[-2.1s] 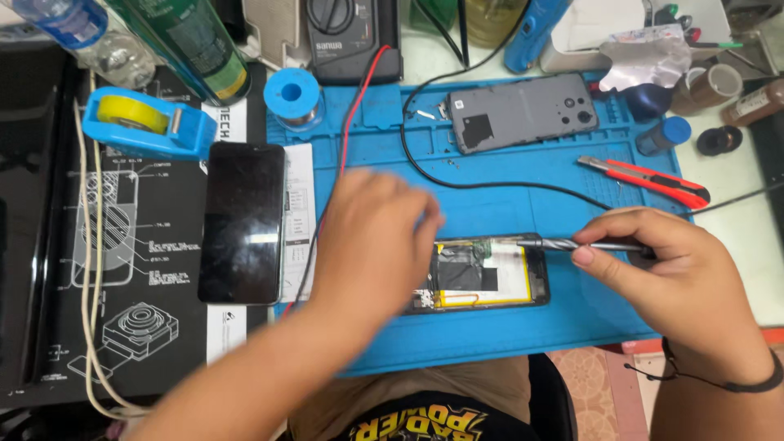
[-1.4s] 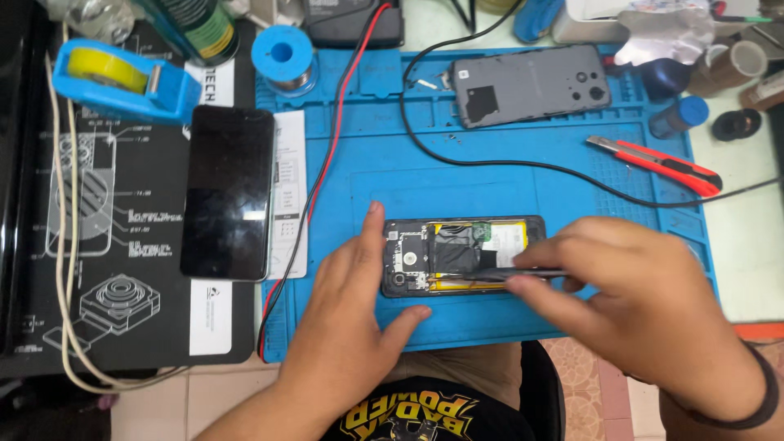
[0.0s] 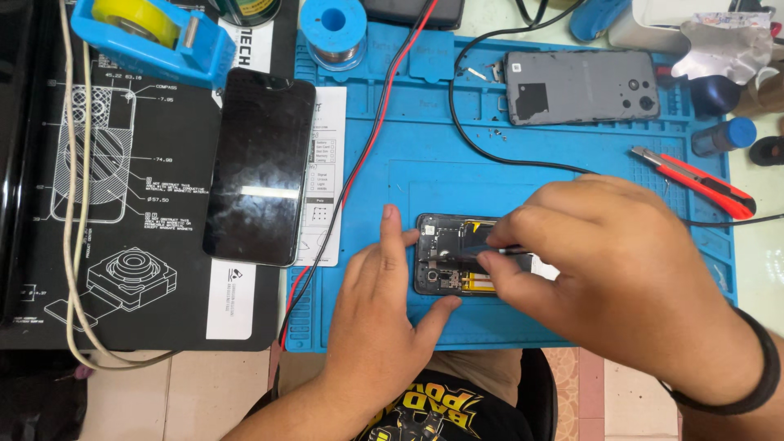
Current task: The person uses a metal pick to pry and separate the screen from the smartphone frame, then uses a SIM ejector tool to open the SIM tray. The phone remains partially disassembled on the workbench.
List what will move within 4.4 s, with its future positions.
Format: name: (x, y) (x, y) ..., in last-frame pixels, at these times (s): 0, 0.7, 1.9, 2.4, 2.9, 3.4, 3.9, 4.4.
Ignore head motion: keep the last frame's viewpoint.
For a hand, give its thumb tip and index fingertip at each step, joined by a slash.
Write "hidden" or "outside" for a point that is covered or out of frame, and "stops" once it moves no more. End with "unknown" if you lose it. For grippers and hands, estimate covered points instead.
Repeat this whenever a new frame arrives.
silver precision screwdriver: (492, 251) (548, 260) (513, 209) (479, 209) (484, 207) (490, 204) (463, 215) (530, 183)
left hand: (453, 305)/(384, 208) (450, 281)/(421, 191) (398, 252)/(349, 177) (416, 269)/(358, 189) (438, 290)/(363, 196) (443, 292)/(368, 199) (447, 289)/(374, 199) (446, 290)/(375, 199)
right hand: (491, 261)/(505, 239) (561, 269)/(581, 253) (508, 212)/(524, 199) (483, 218)/(503, 202) (474, 219)/(465, 184) (497, 229)/(492, 198) (481, 233)/(482, 210) (484, 242)/(465, 222)

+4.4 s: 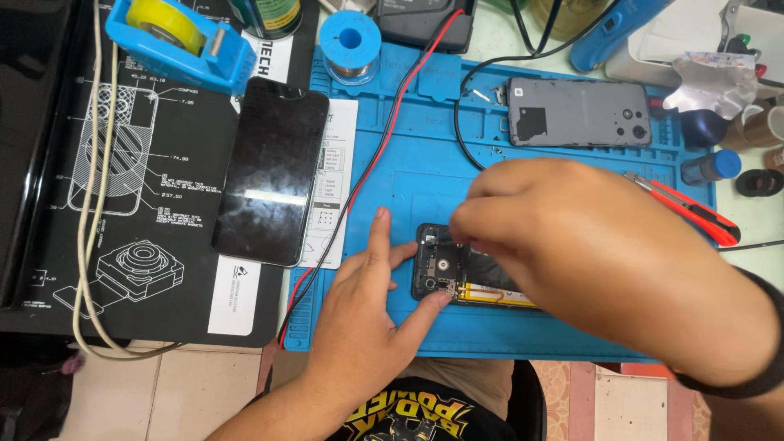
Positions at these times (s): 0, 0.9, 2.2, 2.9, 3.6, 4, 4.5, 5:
silver precision screwdriver: (538, 199) (629, 164) (669, 160) (677, 159) (712, 143) (704, 222) (733, 283) (771, 296)
left hand: (443, 300)/(379, 208) (403, 254)/(487, 175) (392, 254)/(479, 181) (406, 232)/(487, 132) (464, 146)/(509, 44) (379, 322)/(395, 251) (375, 342)/(368, 282) (394, 346)/(379, 277)
right hand: (481, 254)/(465, 235) (630, 174)/(647, 164) (649, 165)/(674, 156) (662, 168)/(684, 158) (701, 150)/(721, 145) (707, 240)/(706, 231) (727, 310)/(737, 308) (524, 328)/(535, 233)

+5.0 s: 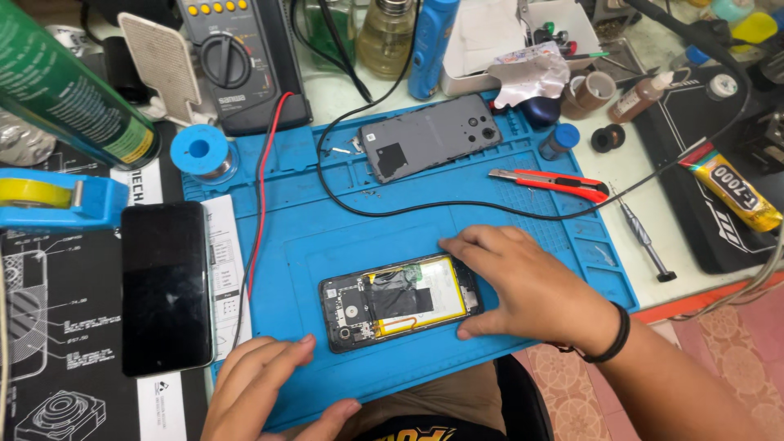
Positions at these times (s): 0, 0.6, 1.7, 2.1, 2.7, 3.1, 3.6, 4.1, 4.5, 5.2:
opened black smartphone: (401, 301) (393, 270) (317, 301) (329, 310) (374, 309) (320, 313) (314, 316) (314, 327) (312, 328) (306, 330)
red utility knife: (551, 183) (551, 183) (551, 183) (551, 183) (551, 183) (551, 183) (543, 181) (538, 159) (555, 175) (555, 175)
left hand: (350, 401)/(311, 340) (375, 300)/(369, 275) (341, 322)/(307, 262) (353, 327)/(321, 267) (399, 332)/(362, 266) (343, 320)/(290, 272) (340, 325)/(272, 270) (348, 339)/(283, 270) (343, 344)/(280, 273) (337, 341)/(275, 272)
right hand: (467, 337)/(444, 246) (457, 333)/(452, 234) (388, 374)/(382, 358) (396, 372)/(394, 363) (401, 351)/(383, 328) (434, 335)/(427, 323) (555, 210)/(548, 197) (543, 204)/(546, 185) (510, 260)/(524, 249) (401, 389)/(413, 376)

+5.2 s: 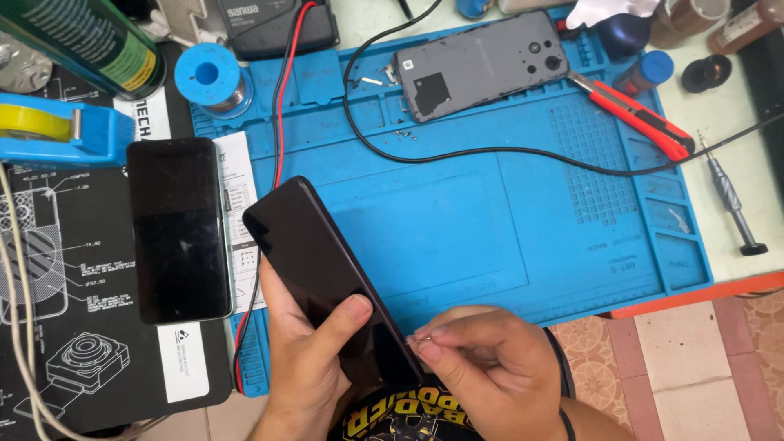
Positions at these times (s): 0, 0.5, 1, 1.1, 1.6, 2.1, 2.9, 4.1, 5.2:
metal SIM ejector pin: (419, 339) (420, 342) (426, 338) (426, 334) (426, 344) (434, 334) (430, 326) (428, 330) (414, 322)
left hand: (364, 298)/(297, 220) (365, 299)/(300, 224) (369, 296)/(306, 224) (370, 293)/(306, 219) (373, 295)/(310, 226) (366, 289)/(303, 227) (371, 288)/(299, 235) (367, 290)/(291, 233) (367, 288)/(286, 238)
right hand: (430, 349)/(444, 337) (429, 353)/(440, 342) (438, 340)/(454, 328) (438, 339)/(449, 330) (432, 352)/(447, 341) (444, 337)/(464, 321) (436, 326)/(449, 319) (445, 332)/(451, 315) (420, 321)/(427, 316)

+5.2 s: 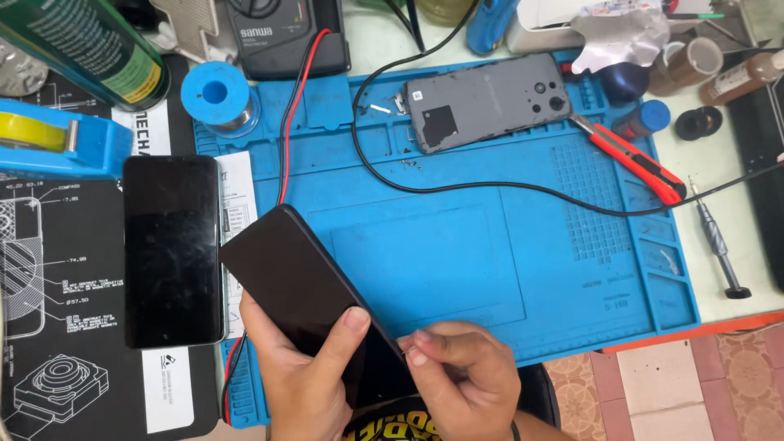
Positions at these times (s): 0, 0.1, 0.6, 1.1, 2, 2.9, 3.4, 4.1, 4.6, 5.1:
opened black smartphone: (318, 306) (317, 308) (320, 284) (324, 246) (343, 243) (351, 248) (356, 272) (363, 275) (365, 275) (360, 281)
blue cylindrical rotary tool: (491, 23) (491, 23) (491, 23) (491, 23) (491, 23) (491, 23) (491, 23) (485, 80) outside outside
left hand: (363, 314)/(281, 258) (359, 315)/(278, 259) (349, 288)/(281, 232) (370, 263)/(319, 201) (387, 262)/(338, 197) (394, 267)/(329, 206) (386, 279)/(316, 220) (395, 281)/(323, 220) stops
right hand: (414, 348)/(421, 344) (414, 348)/(421, 342) (516, 210)/(527, 190) (573, 65)/(578, 42) outside outside (424, 221)/(398, 195) (504, 136)/(501, 92) outside outside

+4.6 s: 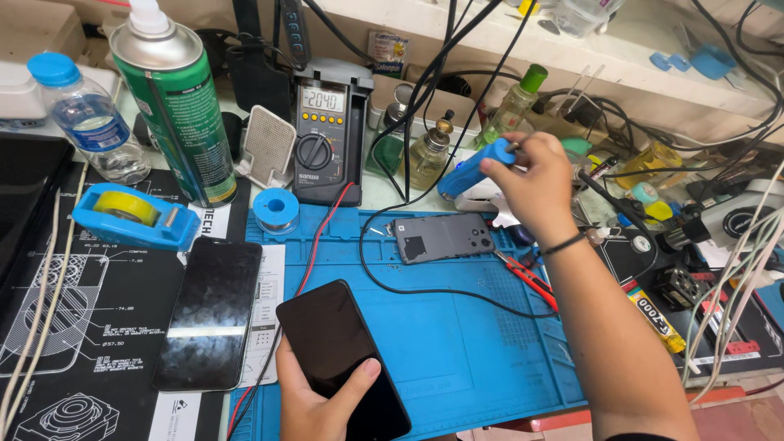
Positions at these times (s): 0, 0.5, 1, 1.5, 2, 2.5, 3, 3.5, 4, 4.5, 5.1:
opened black smartphone: (343, 361) (339, 365) (337, 369) (308, 387) (286, 400) (284, 402) (280, 411) (285, 416) (282, 416) (286, 415) (272, 383)
blue cylindrical rotary tool: (477, 169) (457, 172) (452, 177) stops
left hand: (373, 365)/(310, 306) (369, 369)/(309, 310) (367, 371)/(309, 311) (347, 404)/(282, 345) (322, 414)/(250, 351) (321, 418)/(249, 358) (326, 431)/(246, 358) (328, 430)/(240, 345) (326, 435)/(238, 352) (327, 427)/(235, 343) (310, 378)/(251, 316)
right hand: (484, 163)/(508, 153) (458, 166)/(471, 137) (491, 155)/(493, 133) outside/(418, 437) outside outside outside outside outside outside (453, 385)/(440, 375)

